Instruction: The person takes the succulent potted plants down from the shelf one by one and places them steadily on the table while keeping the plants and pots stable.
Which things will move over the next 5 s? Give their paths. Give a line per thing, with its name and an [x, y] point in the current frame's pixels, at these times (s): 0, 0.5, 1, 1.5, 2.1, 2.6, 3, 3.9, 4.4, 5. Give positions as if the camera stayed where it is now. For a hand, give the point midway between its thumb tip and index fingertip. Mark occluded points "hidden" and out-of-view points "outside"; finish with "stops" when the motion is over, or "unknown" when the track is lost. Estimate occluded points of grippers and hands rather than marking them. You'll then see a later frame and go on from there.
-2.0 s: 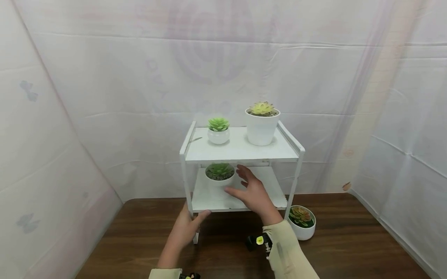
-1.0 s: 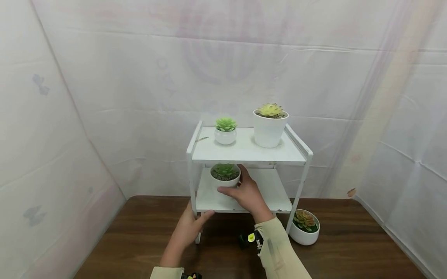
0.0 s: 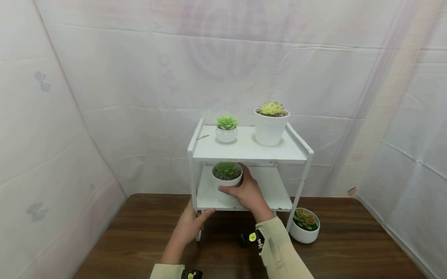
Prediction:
green succulent in a tall white pot with pebbles: [227, 178] [229, 179] [233, 181] [237, 183] [241, 186] [247, 191] [252, 194] [266, 204] [275, 209] [284, 214]
right hand: [223, 174] [226, 175] [229, 175] [232, 179] [237, 182] [243, 186] [248, 190] [262, 200] [272, 204] [281, 212]

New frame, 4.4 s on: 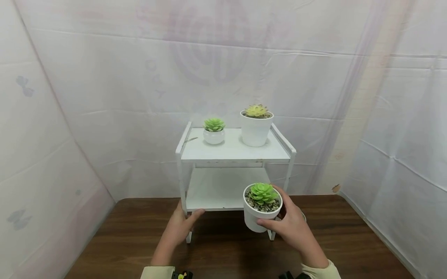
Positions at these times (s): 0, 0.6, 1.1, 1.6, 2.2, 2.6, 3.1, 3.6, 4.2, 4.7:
green succulent in a tall white pot with pebbles: [261, 206] [270, 211] [275, 215] [285, 219] [299, 226] [302, 230] [307, 234] [307, 236] [307, 241] [305, 244]
right hand: [258, 202] [268, 209] [274, 212] [283, 216] [298, 222] [301, 226] [305, 231] [304, 234] [305, 237] [303, 240]

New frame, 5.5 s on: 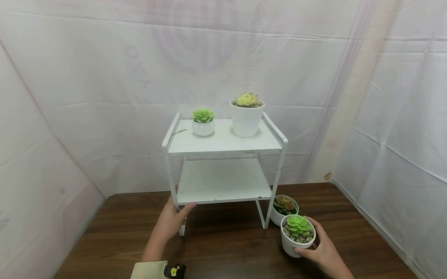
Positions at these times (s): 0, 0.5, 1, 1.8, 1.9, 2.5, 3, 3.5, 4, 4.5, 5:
right hand: [294, 231] [294, 232] [296, 235] [297, 235] [297, 234] [301, 232] [301, 228] [304, 222] [300, 216] [295, 207] [289, 201]

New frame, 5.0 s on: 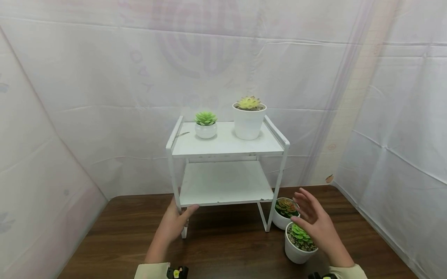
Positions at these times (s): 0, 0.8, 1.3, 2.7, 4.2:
right hand: [291, 203] [284, 194] [280, 189] [282, 156] [271, 143]

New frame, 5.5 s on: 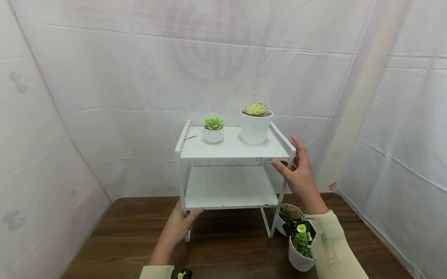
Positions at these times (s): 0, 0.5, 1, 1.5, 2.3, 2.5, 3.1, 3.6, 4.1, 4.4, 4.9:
left hand: [192, 199] [192, 199] [193, 199] [192, 200] [192, 199] [192, 197] [191, 197] [191, 199] [189, 200] [184, 197] [181, 191]

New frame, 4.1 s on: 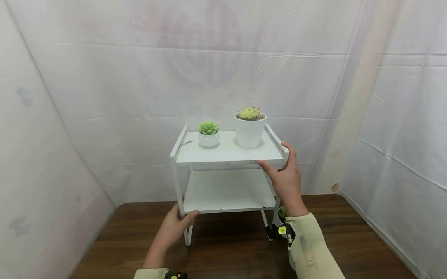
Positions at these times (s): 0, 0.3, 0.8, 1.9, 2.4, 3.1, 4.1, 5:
left hand: [187, 203] [182, 199] [178, 194] [171, 181] [167, 172] [163, 162] [163, 157] [165, 146]

